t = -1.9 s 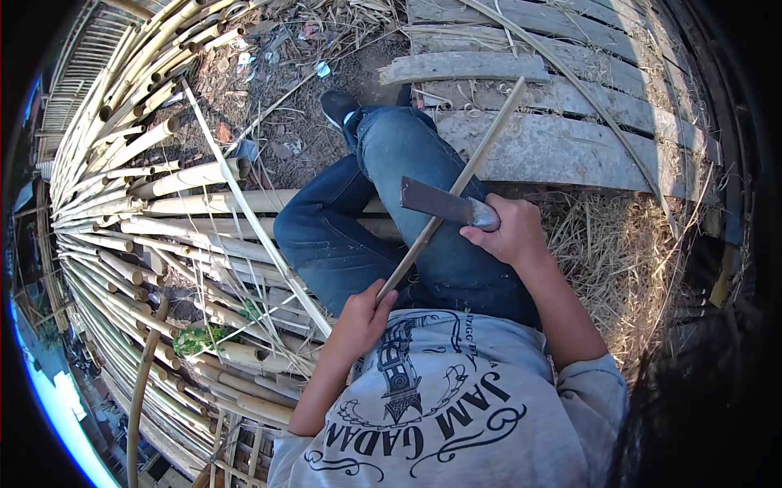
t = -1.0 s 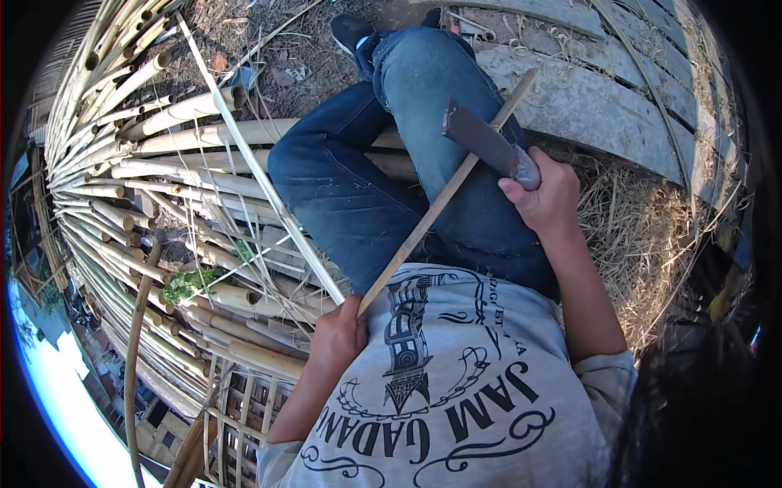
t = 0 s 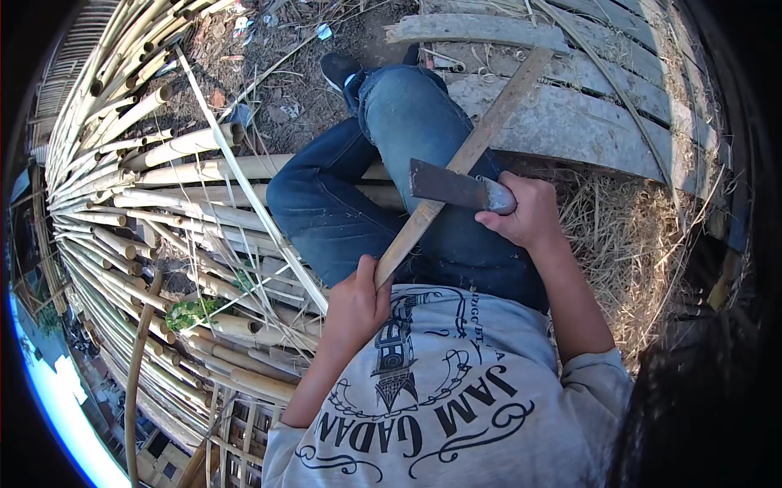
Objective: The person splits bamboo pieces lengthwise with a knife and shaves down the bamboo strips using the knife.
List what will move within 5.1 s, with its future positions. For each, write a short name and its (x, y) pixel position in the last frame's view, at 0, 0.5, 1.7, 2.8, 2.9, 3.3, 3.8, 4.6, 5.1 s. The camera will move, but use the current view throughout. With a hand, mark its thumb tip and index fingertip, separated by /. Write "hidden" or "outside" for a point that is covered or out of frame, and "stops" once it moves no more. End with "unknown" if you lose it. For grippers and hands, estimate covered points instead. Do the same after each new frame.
steel knife with metal handle: (481, 194) (471, 191) (491, 211) (470, 178) (471, 179) (464, 189) (500, 151) (471, 177) (468, 166)
flat split bamboo strip: (455, 172) (436, 195) (355, 265) (435, 193) (430, 203) (409, 250) (345, 275) (446, 159) (410, 234)
left hand: (385, 279)/(374, 271) (369, 313)/(362, 301) (324, 365)/(324, 371) (386, 292)/(388, 293) (377, 307)/(379, 306) (358, 351)/(363, 348) (321, 384)/(323, 397) (397, 264)/(390, 289) (363, 335)/(374, 341)
right hand: (467, 222)/(505, 196) (458, 206)/(496, 191) (481, 242)/(510, 206) (453, 204)/(496, 190) (453, 205)/(497, 194) (449, 214)/(495, 198) (465, 191)/(503, 190) (457, 201)/(497, 193) (451, 188)/(495, 190)

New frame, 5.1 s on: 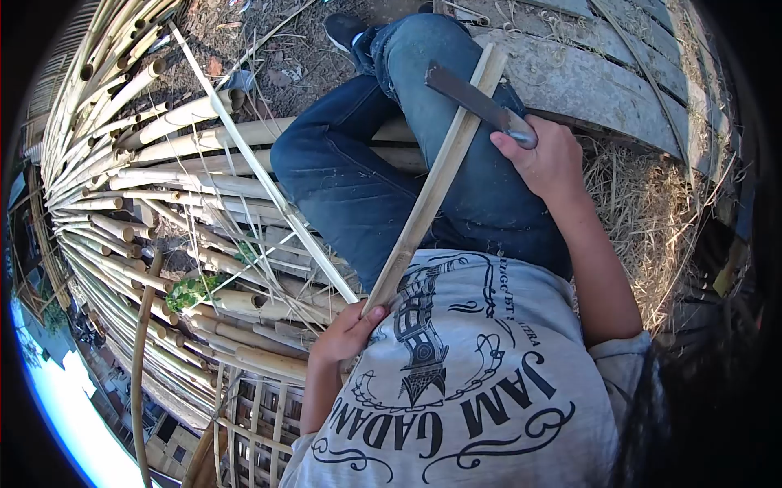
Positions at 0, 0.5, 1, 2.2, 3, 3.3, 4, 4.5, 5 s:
steel knife with metal handle: (500, 118) (497, 128) (548, 114) (504, 134) (504, 123) (518, 104) (559, 130) (536, 115) (526, 96)
flat split bamboo strip: (433, 193) (414, 231) (428, 145) (462, 144) (417, 210) (359, 247) (485, 111) (466, 101) (469, 99)
left hand: (382, 305)/(393, 312) (360, 347)/(367, 355) (349, 286)/(359, 312) (417, 251)/(408, 281) (366, 333)/(381, 347) (342, 356)/(349, 373) (440, 196)/(443, 240) (432, 198)/(427, 231) (431, 197)/(427, 228)
right hand: (484, 140)/(526, 147) (485, 139)/(524, 143) (537, 132)/(550, 140) (494, 154)/(531, 145) (492, 144)/(527, 144) (510, 116)/(532, 131) (552, 150)/(567, 157) (530, 136)/(562, 132) (519, 122)/(562, 105)

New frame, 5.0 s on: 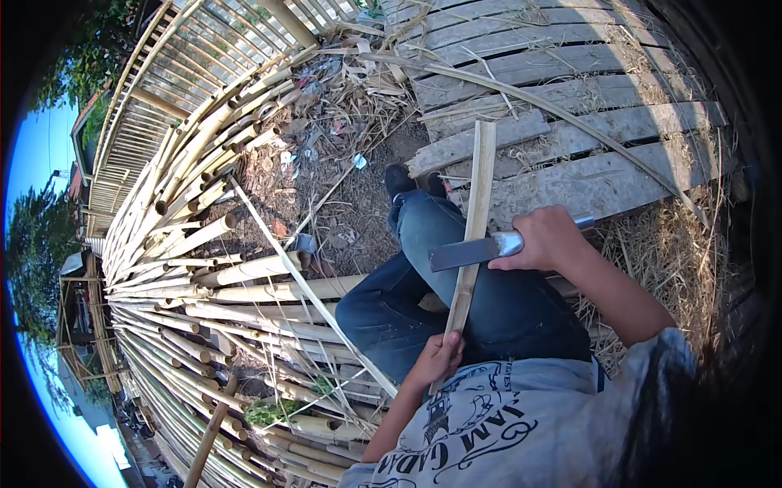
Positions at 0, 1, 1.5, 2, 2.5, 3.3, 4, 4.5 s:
steel knife with metal handle: (499, 246) (521, 253) (540, 208) (555, 183) (558, 185) (570, 200) (594, 178) (510, 274)
right hand: (494, 270)/(530, 238) (512, 264)/(519, 261) (557, 203)/(547, 221) (570, 183)/(563, 199) (566, 188)/(561, 214) (581, 205)/(570, 238) (605, 177)/(583, 209) (524, 286)/(525, 264)

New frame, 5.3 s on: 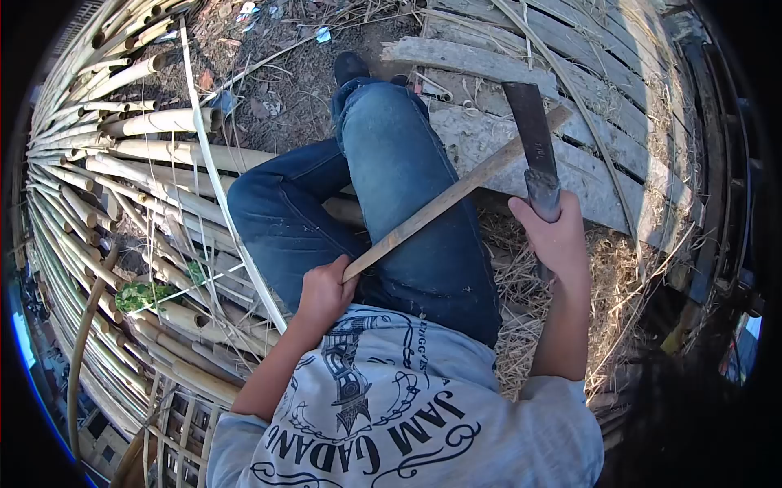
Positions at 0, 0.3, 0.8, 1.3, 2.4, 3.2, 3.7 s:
steel knife with metal handle: (541, 178) (513, 203) (516, 174) (522, 184) (487, 208) (523, 182) (502, 194)
flat split bamboo strip: (450, 198) (456, 198) (448, 193) (456, 195) (447, 186) (441, 187) (438, 185)
right hand: (509, 205)/(530, 222) (485, 232)/(498, 237) (481, 207)/(492, 207) (498, 216)/(510, 216) (474, 244)/(484, 244) (482, 218)/(495, 222) (473, 232)/(483, 231)

